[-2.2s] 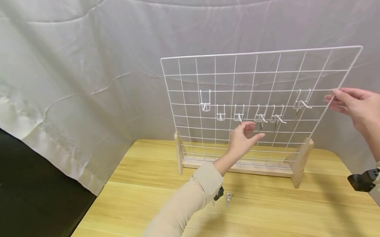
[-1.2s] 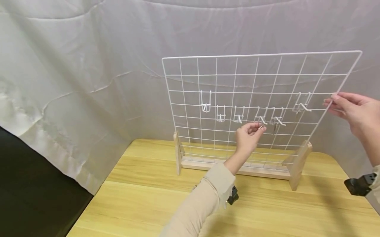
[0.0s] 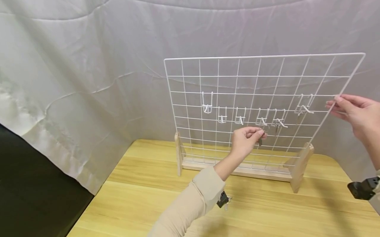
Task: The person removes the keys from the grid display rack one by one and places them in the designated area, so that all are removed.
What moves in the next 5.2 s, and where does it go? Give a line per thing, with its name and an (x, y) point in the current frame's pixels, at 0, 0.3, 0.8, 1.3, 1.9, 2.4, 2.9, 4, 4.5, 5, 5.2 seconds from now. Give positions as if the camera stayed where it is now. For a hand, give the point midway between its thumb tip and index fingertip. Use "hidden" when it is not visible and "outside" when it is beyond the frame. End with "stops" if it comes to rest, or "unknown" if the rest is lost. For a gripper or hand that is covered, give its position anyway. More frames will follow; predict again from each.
silver key with ring: (260, 140) (261, 143) (255, 171) (246, 196) (242, 204) (241, 205) (244, 205) stops
left hand: (265, 131) (266, 135) (260, 165) (251, 189) (245, 196) (242, 195) (245, 203) (242, 204) (247, 175) (231, 141) (218, 126)

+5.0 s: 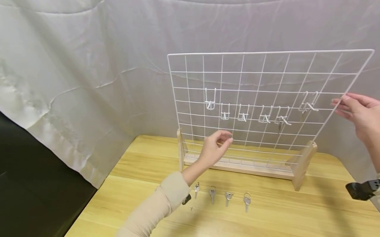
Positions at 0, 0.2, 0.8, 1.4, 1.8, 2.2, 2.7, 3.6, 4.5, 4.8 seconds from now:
silver key with ring: (280, 126) (280, 126) (280, 126) (280, 126) (280, 126) (280, 126) (282, 126) (280, 131) (283, 135) (287, 135)
left hand: (233, 138) (221, 123) (191, 102) (177, 104) (180, 108) stops
right hand: (343, 96) (343, 95) (341, 98) (338, 113) (306, 126) (286, 129) (281, 125) (283, 125) (287, 128) (291, 128)

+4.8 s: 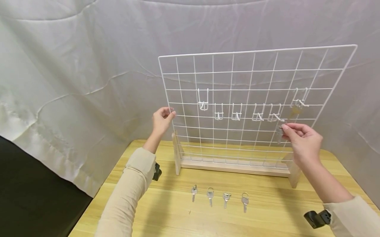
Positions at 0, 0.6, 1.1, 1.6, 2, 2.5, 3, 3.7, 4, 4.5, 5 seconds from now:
silver key with ring: (280, 132) (286, 134) (280, 152) (273, 166) (268, 177) (264, 192) (261, 201) stops
right hand: (283, 125) (289, 126) (282, 145) (277, 160) (272, 171) (266, 186) (263, 196) (264, 197) (264, 197) (268, 194) (274, 165)

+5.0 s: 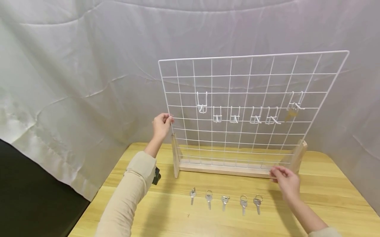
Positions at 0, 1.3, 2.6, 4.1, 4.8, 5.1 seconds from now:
shiny metal key with small ring: (291, 115) (291, 115) (290, 119) (300, 128) (286, 168) (280, 184)
right hand: (272, 167) (298, 109) (293, 110) (303, 120) (288, 165) (282, 180)

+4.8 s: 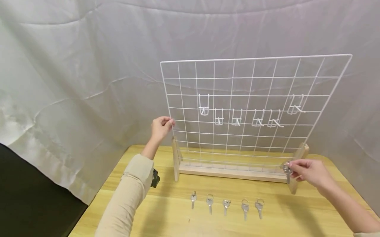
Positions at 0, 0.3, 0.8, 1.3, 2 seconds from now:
shiny metal key with small ring: (287, 171) (282, 187) (277, 205) (277, 209) (271, 208)
right hand: (290, 168) (284, 183) (279, 199) (278, 205) (276, 205)

